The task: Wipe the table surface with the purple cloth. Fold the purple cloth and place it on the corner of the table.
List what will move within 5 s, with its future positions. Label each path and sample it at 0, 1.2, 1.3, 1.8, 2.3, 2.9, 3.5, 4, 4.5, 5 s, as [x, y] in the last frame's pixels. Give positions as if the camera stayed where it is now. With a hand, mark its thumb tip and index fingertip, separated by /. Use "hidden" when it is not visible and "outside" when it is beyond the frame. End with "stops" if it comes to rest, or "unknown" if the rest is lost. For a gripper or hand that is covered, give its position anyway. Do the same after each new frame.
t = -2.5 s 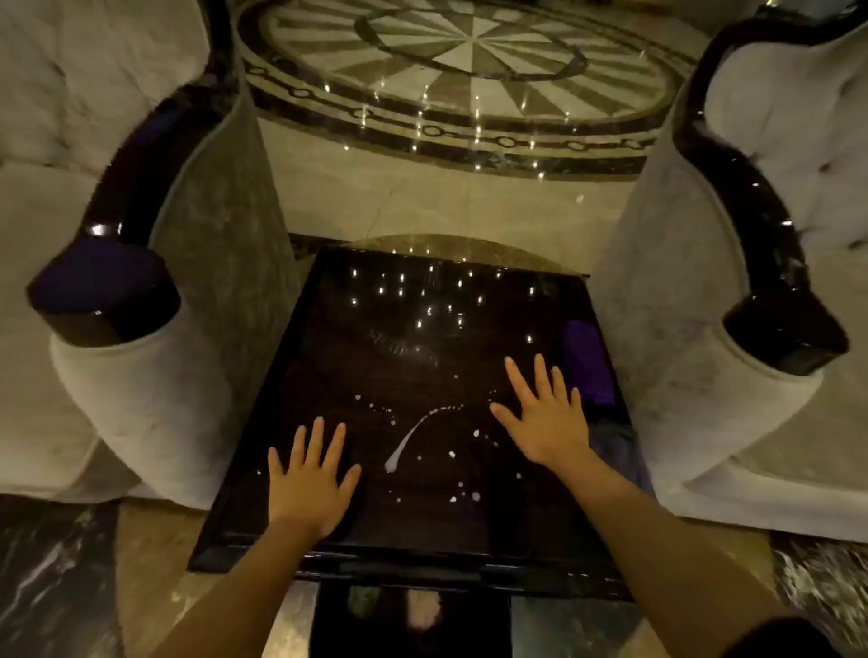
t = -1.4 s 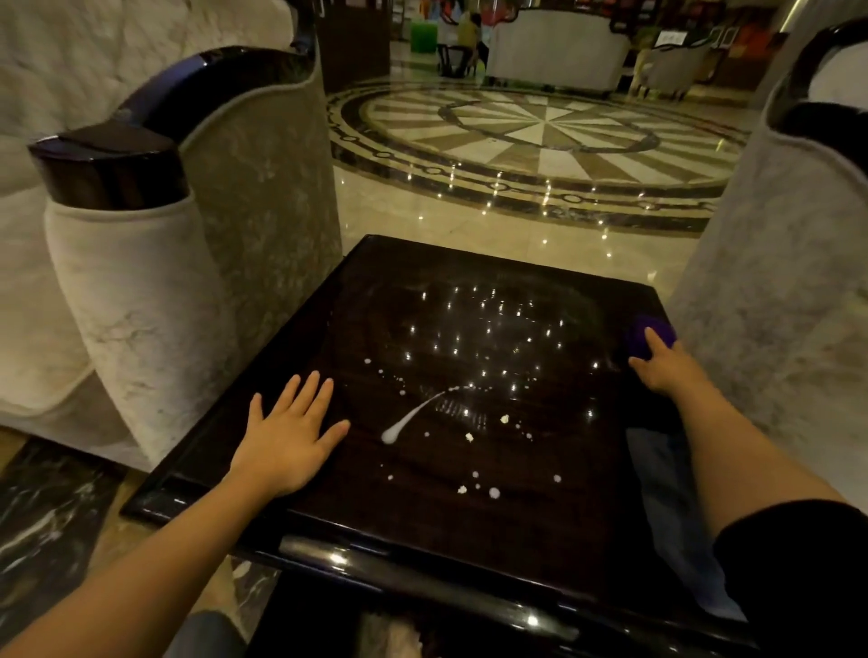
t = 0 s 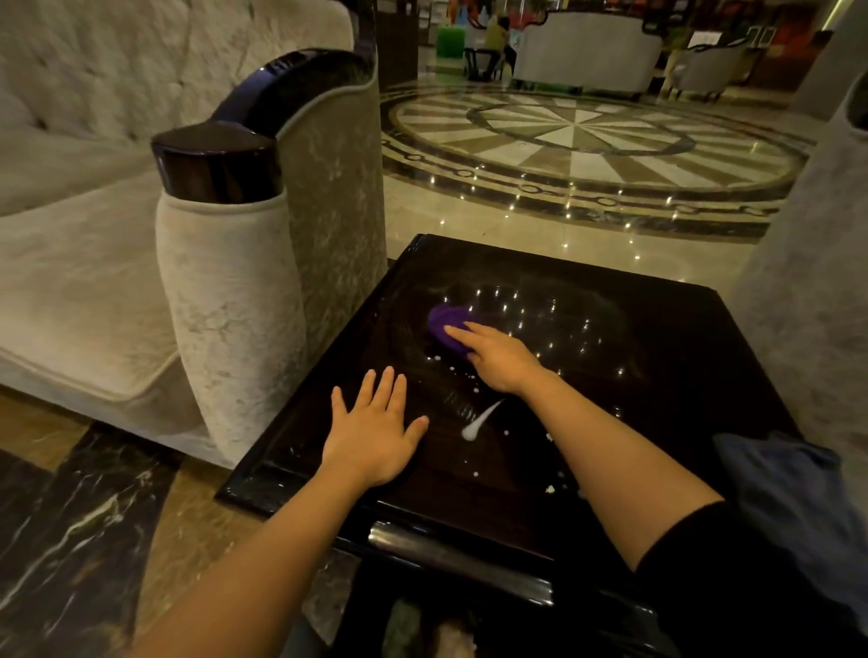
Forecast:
purple cloth: [453, 328] [455, 490] [453, 517] [469, 540] [625, 403] [592, 418] [456, 543] [464, 571] [498, 599] [470, 608]
left hand: [424, 413]/[399, 369] [417, 417]/[396, 375] [417, 416]/[396, 375] [418, 415]/[398, 372] [420, 415]/[399, 372] [420, 415]/[398, 372] [414, 418]/[392, 376] [421, 401]/[418, 367] [481, 540]/[490, 532] [445, 548]/[465, 555]
right hand: [469, 351]/[446, 322] [501, 516]/[449, 488] [506, 550]/[450, 521] [540, 549]/[487, 517] [625, 403]/[621, 371] [594, 428]/[581, 381] [497, 573]/[456, 517] [481, 560]/[463, 492] [506, 576]/[519, 524] [556, 571]/[535, 551]

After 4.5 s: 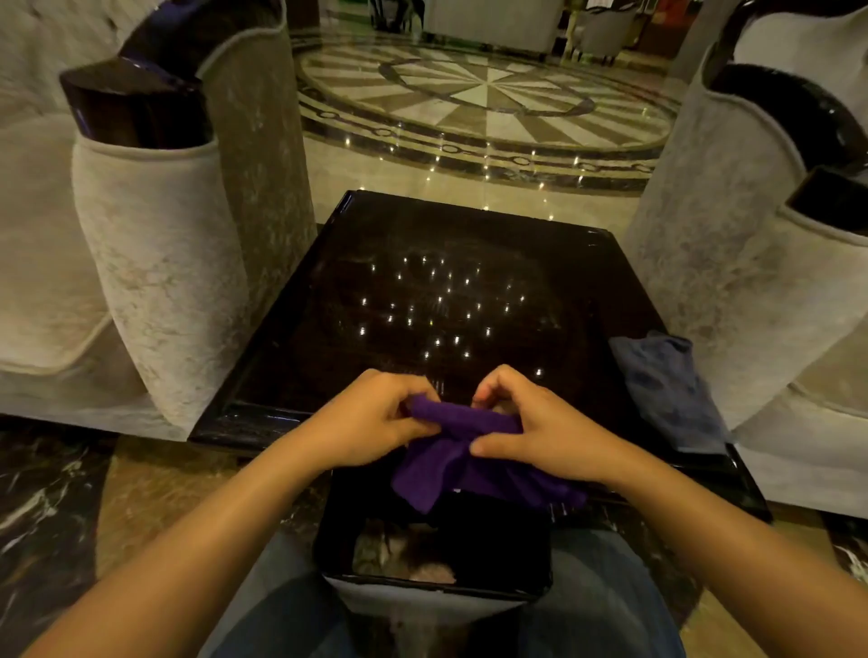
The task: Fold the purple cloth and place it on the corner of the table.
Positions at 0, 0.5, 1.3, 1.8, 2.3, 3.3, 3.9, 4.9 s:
purple cloth: [458, 459] [439, 466] [466, 470] [477, 438] [498, 372] [476, 396] [476, 406] [482, 406]
left hand: [441, 424]/[447, 418] [413, 431]/[431, 428] [439, 412]/[433, 410] [446, 394]/[440, 390] [443, 295]/[456, 297] [425, 347]/[426, 320] [394, 426]/[416, 408] [436, 375]/[456, 355]
right hand: [463, 444]/[470, 402] [500, 433]/[483, 423] [522, 411]/[504, 402] [531, 385]/[508, 372] [547, 291]/[523, 280] [512, 355]/[502, 324] [528, 438]/[520, 413] [478, 411]/[482, 376]

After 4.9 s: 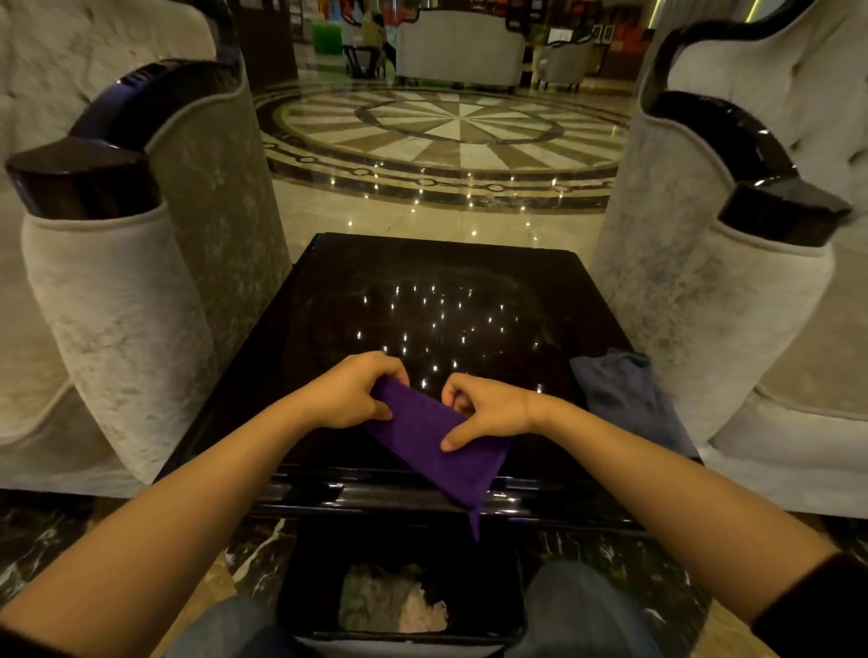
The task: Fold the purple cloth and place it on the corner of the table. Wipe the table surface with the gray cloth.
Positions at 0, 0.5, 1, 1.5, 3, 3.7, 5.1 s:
purple cloth: [437, 441] [508, 342] [572, 297] stops
gray cloth: [629, 397] [629, 397] [629, 397] [629, 397] [460, 340] [381, 369] [550, 368]
left hand: [394, 413]/[411, 391] [355, 358]/[350, 326] [341, 366]/[337, 338] [340, 365]/[337, 340] [342, 367]/[338, 340] [333, 366]/[332, 340] [333, 369]/[332, 343]
right hand: [436, 446]/[438, 410] [510, 344]/[501, 324] [574, 293]/[571, 287] [570, 294]/[585, 275] [449, 337]/[460, 305] [384, 377]/[354, 355] [544, 352]/[536, 328]

